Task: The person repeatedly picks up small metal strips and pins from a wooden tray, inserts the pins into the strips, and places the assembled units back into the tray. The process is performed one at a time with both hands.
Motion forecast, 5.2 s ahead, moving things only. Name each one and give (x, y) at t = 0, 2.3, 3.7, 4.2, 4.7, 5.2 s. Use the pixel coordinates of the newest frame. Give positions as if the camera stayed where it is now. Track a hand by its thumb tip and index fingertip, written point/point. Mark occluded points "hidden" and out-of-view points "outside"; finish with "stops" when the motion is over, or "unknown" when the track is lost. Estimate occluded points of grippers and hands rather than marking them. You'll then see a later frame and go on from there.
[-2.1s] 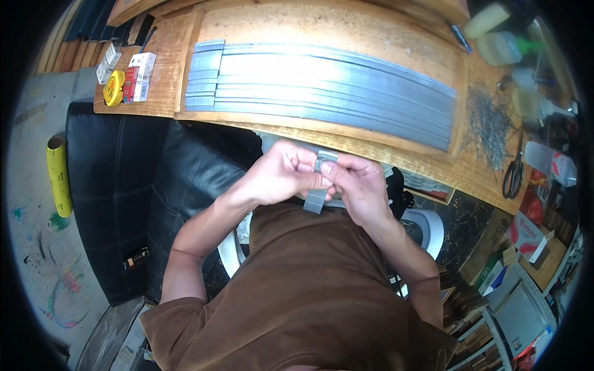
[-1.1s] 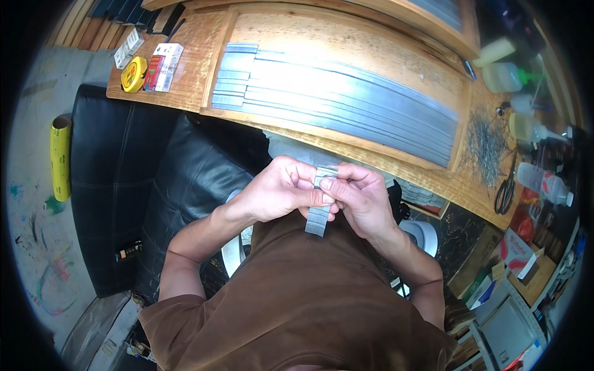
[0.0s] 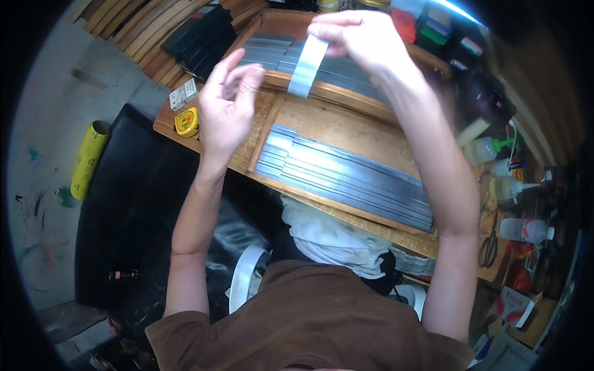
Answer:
left hand: (261, 74)/(243, 50) (269, 65)/(268, 46) (290, 89)/(280, 38) (288, 85)/(252, 23) (293, 194)/(288, 178) (289, 189)/(285, 176)

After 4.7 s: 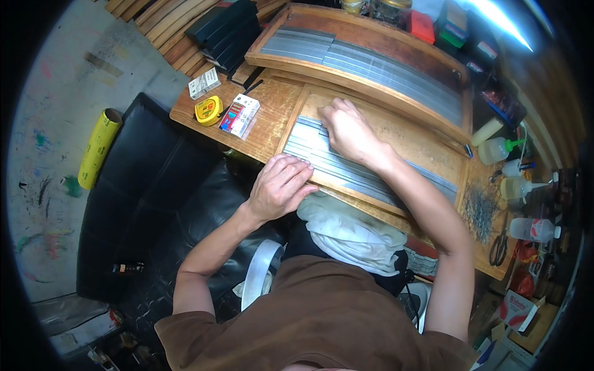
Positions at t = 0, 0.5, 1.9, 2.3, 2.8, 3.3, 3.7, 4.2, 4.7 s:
narrow segmented metal strip: (313, 144) (307, 143) (370, 240) (365, 244) (363, 252) (357, 253) (357, 261) (363, 251) hidden
white cloth: (351, 232) (351, 232) (351, 232) (351, 232) (352, 231) (345, 228) (340, 222) (350, 228) (353, 224)
left hand: (314, 187)/(311, 170) (311, 182)/(308, 168) (378, 240)/(376, 238) (371, 244)/(368, 246) (369, 252)/(369, 253) (363, 257)/(368, 256) (364, 256)/(367, 256) (362, 259)/(364, 257) (388, 215)/(391, 212)
right hand: (328, 123)/(323, 117) (310, 121)/(315, 121) (354, 264)/(353, 258) (360, 269)/(363, 265) (388, 244)/(391, 242) (366, 255)/(370, 245) (368, 243)/(371, 237) (384, 241)/(391, 234) (392, 218)/(396, 209)

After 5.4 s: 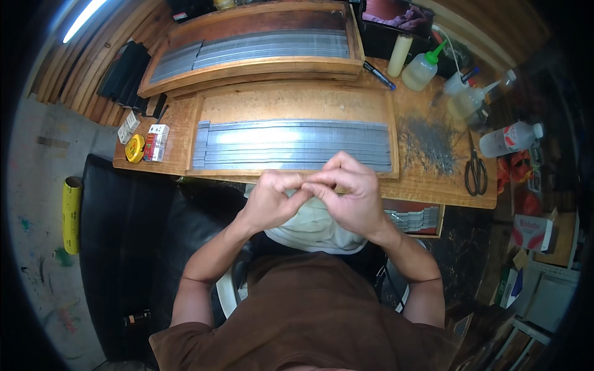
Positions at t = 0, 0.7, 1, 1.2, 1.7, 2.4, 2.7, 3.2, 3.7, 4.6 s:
narrow segmented metal strip: hidden (310, 221) (301, 217) (294, 223) (291, 225) (298, 225) (291, 225) stops
left hand: (314, 193)/(318, 185) (317, 212)/(319, 213) (306, 224)/(306, 225) (301, 228)/(302, 225) (297, 229)/(297, 228) (297, 227)/(302, 222) (295, 227)/(299, 223) (295, 226)/(297, 218) stops
right hand: (310, 186)/(309, 180) (310, 201)/(306, 203) (302, 223)/(301, 211) (296, 226)/(295, 216) (291, 230)/(292, 220) (294, 227)/(293, 212) (293, 229)/(290, 218) (293, 227)/(291, 215) (293, 226)/(295, 218) (298, 220)/(299, 215)

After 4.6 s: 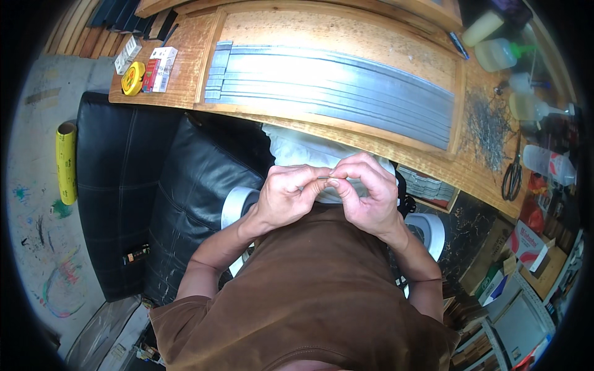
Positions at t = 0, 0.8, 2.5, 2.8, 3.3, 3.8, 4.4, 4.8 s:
narrow segmented metal strip: (325, 178) (356, 159) (357, 148) (350, 148) (332, 185) (342, 190) (341, 187) (326, 193)
white cloth: (314, 152) (314, 152) (314, 152) (314, 152) (347, 170) (331, 159) (325, 155) (327, 155)
left hand: (329, 181)/(332, 172) (357, 164)/(368, 154) (356, 150)/(367, 140) (355, 151)/(361, 146) (339, 184)/(341, 186) (344, 189)/(343, 195) (345, 187)/(351, 189) (337, 194)/(336, 195)
right hand: (334, 180)/(337, 176) (402, 159)/(408, 155) (361, 156)/(360, 136) (356, 154)/(357, 140) (370, 188)/(390, 170) (345, 204)/(343, 187) (346, 178)/(352, 175) (352, 167)/(356, 172)

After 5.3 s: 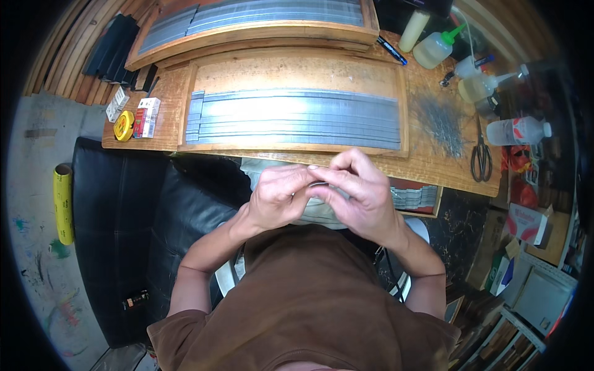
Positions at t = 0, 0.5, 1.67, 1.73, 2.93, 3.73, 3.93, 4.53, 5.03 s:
narrow segmented metal strip: (316, 184) (304, 162) (305, 205) (304, 205) (291, 201) (285, 198) (285, 200) (272, 202) (271, 203)
left hand: (312, 184)/(322, 175) (313, 164)/(319, 158) (306, 204)/(312, 200) (306, 203)/(313, 199) (296, 202)/(299, 198) (292, 201)/(295, 198) (293, 203)/(294, 201) (278, 204)/(281, 198) (278, 204)/(281, 198)
right hand: (318, 195)/(315, 164) (310, 163)/(309, 153) (306, 207)/(305, 194) (305, 208)/(304, 195) (294, 203)/(292, 195) (289, 201)/(286, 192) (288, 201)/(286, 193) (274, 205)/(270, 196) (271, 209)/(270, 198)

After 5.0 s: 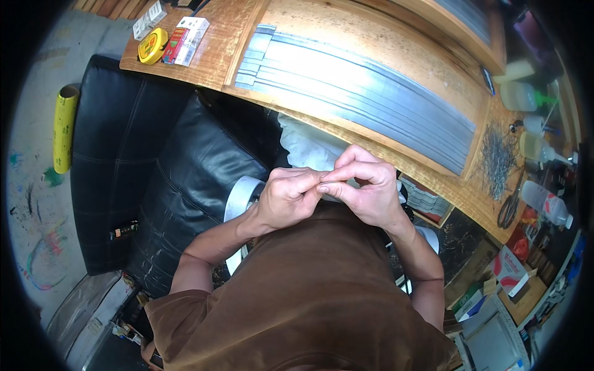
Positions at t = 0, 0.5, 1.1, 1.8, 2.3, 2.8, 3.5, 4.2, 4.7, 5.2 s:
narrow segmented metal strip: (320, 183) (321, 182) (325, 181) (324, 180) (327, 180) (326, 179) (362, 171) (373, 166) (370, 157) (352, 205)
left hand: (325, 184)/(331, 180) (326, 184)/(335, 177) (329, 184)/(337, 175) (330, 184)/(336, 173) (332, 184)/(337, 173) (333, 183)/(338, 171) (361, 174)/(377, 164) (370, 161)/(390, 155) (372, 161)/(382, 155) (359, 208)/(360, 208)
right hand: (320, 191)/(324, 179) (321, 189)/(326, 179) (326, 187)/(328, 176) (326, 186)/(331, 178) (329, 185)/(335, 179) (333, 182)/(335, 176) (490, 178)/(493, 175) (377, 169)/(382, 159) (373, 167)/(378, 152) (356, 194)/(356, 186)

